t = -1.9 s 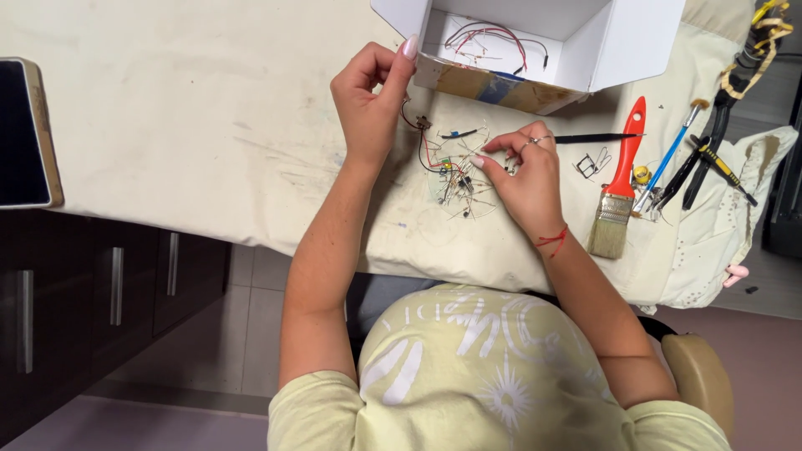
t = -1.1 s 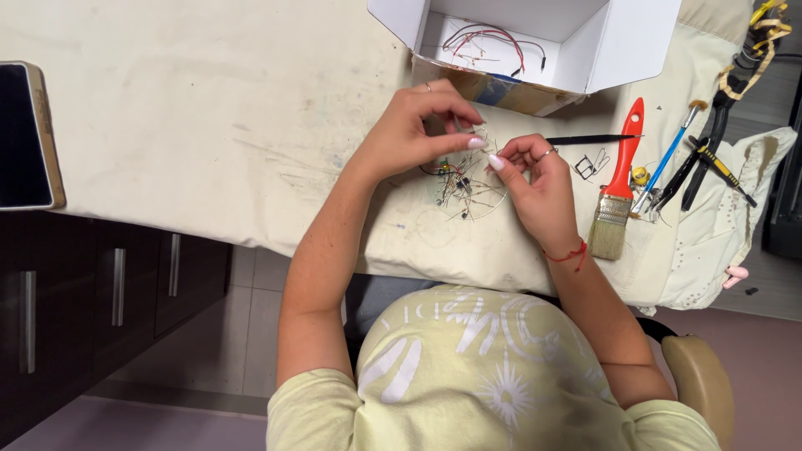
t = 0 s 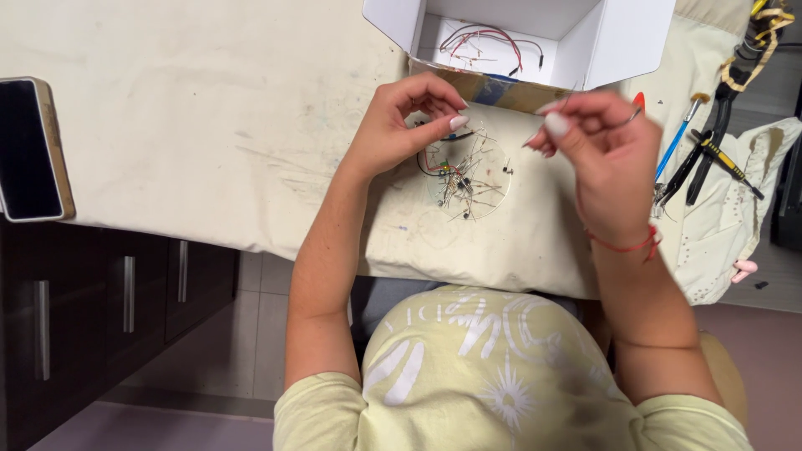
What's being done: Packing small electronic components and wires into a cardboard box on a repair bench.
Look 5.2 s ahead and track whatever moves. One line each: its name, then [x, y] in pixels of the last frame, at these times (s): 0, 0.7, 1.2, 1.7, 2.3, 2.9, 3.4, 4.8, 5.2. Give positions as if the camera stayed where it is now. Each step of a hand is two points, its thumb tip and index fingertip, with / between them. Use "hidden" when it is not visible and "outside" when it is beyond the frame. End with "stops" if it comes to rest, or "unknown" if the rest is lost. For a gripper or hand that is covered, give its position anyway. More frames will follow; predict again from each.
small resistor with thin wire leads: [539, 113] [464, 30] hidden hidden hidden hidden hidden hidden hidden
small resistor with thin wire leads: hidden hidden hidden [470, 132] [476, 138] [474, 135] [493, 79] hidden hidden
left hand: [462, 119]/[459, 110] [458, 116]/[453, 105] [454, 111]/[450, 103] [461, 116]/[454, 102] [476, 143]/[478, 118] [467, 130]/[465, 106] [416, 85]/[421, 65] [394, 77]/[410, 82] [412, 90]/[430, 92]
right hand: [548, 117]/[553, 109] [477, 24]/[480, 29] [494, 111]/[479, 91] [472, 133]/[476, 134] [483, 146]/[478, 148] [477, 149]/[474, 150] [508, 86]/[509, 91] [488, 148]/[490, 146] [502, 138]/[506, 141]

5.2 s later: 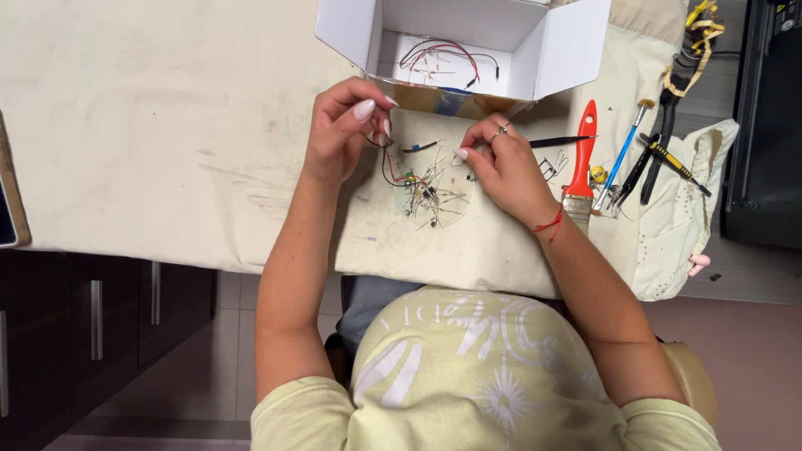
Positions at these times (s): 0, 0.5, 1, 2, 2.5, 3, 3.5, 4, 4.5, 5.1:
small resistor with thin wire leads: [454, 157] [453, 156] [465, 154] [463, 150] [497, 145] [514, 154] [504, 154] [504, 154] [499, 151] [498, 151]
left hand: [370, 106]/[388, 107] [391, 118]/[402, 116] [461, 165]/[464, 141] [460, 151]/[468, 139] [487, 154]/[497, 142] [490, 167]/[509, 158] [496, 169]/[504, 158] [492, 165]/[499, 155] [495, 165]/[497, 149] [490, 159]/[494, 150]
right hand: [464, 149]/[468, 151] [459, 155]/[465, 153] [469, 150]/[477, 149] [469, 156]/[477, 155] [509, 143]/[519, 146] [521, 133]/[521, 139] [511, 138]/[512, 147] [511, 134]/[513, 147] [506, 135]/[513, 149] [500, 141]/[506, 147]

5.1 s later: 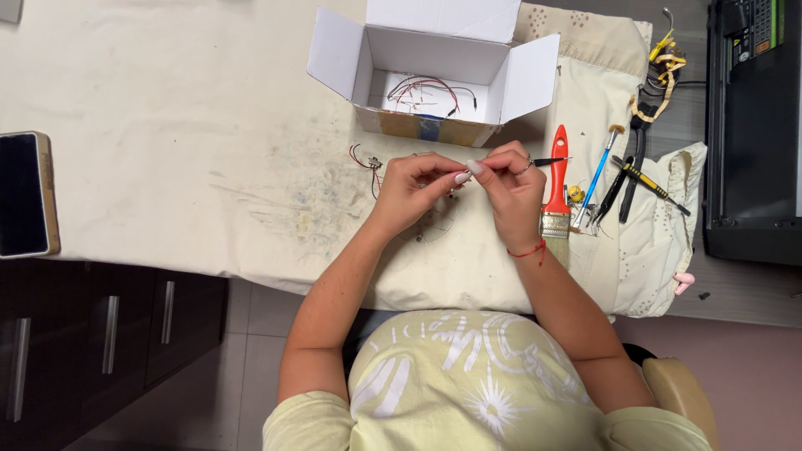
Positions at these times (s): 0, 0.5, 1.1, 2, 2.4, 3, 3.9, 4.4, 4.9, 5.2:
right hand: [472, 162]/[478, 167] [477, 160]/[482, 170] [478, 158]/[481, 160] [480, 158]/[483, 160] [481, 157]/[483, 156] [483, 157]/[487, 157] [491, 155]/[492, 155] [490, 155]/[488, 155] [479, 159]/[479, 160] [481, 162]/[481, 164]

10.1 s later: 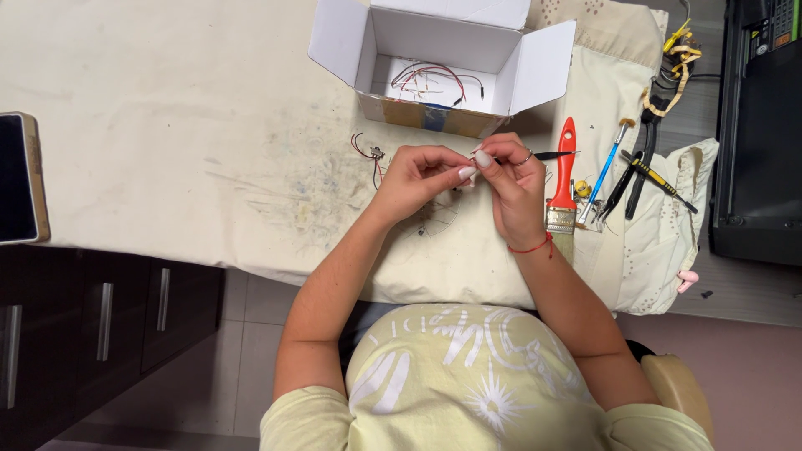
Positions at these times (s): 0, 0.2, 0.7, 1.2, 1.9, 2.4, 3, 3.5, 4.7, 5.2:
small resistor with thin wire leads: [476, 165] [477, 163] [477, 166] [476, 163] [476, 164] [476, 165] [471, 169] [434, 84] hidden hidden
left hand: [470, 174]/[474, 165] [468, 170]/[472, 167] [469, 175]/[472, 167] [468, 172]/[472, 168] [466, 171]/[471, 173] [464, 170]/[472, 170] [463, 171]/[468, 167] [421, 91]/[428, 81] [365, 128]/[371, 132] [373, 129]/[377, 135]
right hand: [480, 154]/[479, 158] [481, 153]/[480, 157] [481, 153]/[477, 157] [483, 152]/[479, 160] [485, 155]/[478, 162] [486, 154]/[479, 164] [526, 138]/[515, 145] [517, 151]/[506, 157] [423, 196]/[429, 161] [425, 196]/[435, 173]

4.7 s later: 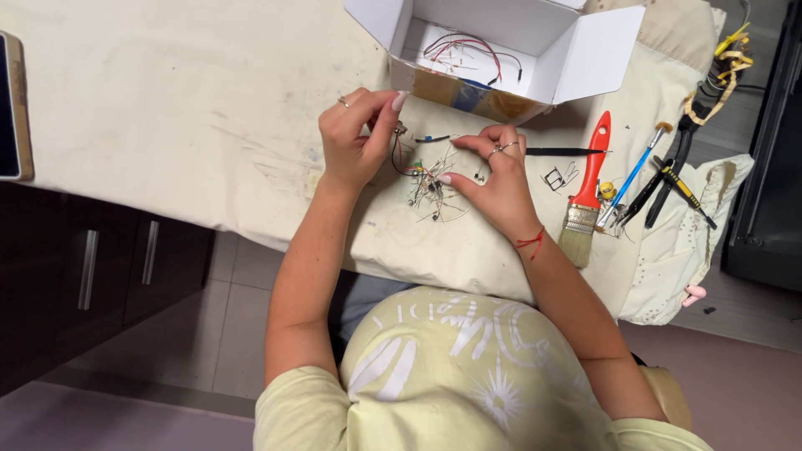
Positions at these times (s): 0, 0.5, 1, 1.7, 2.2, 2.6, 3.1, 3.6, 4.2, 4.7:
small resistor with thin wire leads: [446, 160] [446, 160] [451, 165] [460, 153] [460, 149] [462, 157] [457, 163] [454, 163] [486, 32] hidden
left hand: [399, 98]/[405, 102] [407, 99]/[410, 107] [415, 104]/[416, 106] [446, 150]/[453, 147] [449, 145]/[455, 144] [452, 158]/[457, 155] [449, 163]/[454, 161] [446, 154]/[445, 150] [345, 63]/[351, 62] [402, 113]/[383, 96]
right hand: [444, 179]/[456, 142] [446, 178]/[460, 155] [450, 173]/[459, 168] [470, 157]/[480, 156] [471, 157]/[472, 149] [469, 161]/[471, 156] [464, 169]/[466, 162] [463, 173]/[465, 167] [491, 33]/[495, 25] [463, 113]/[459, 113]

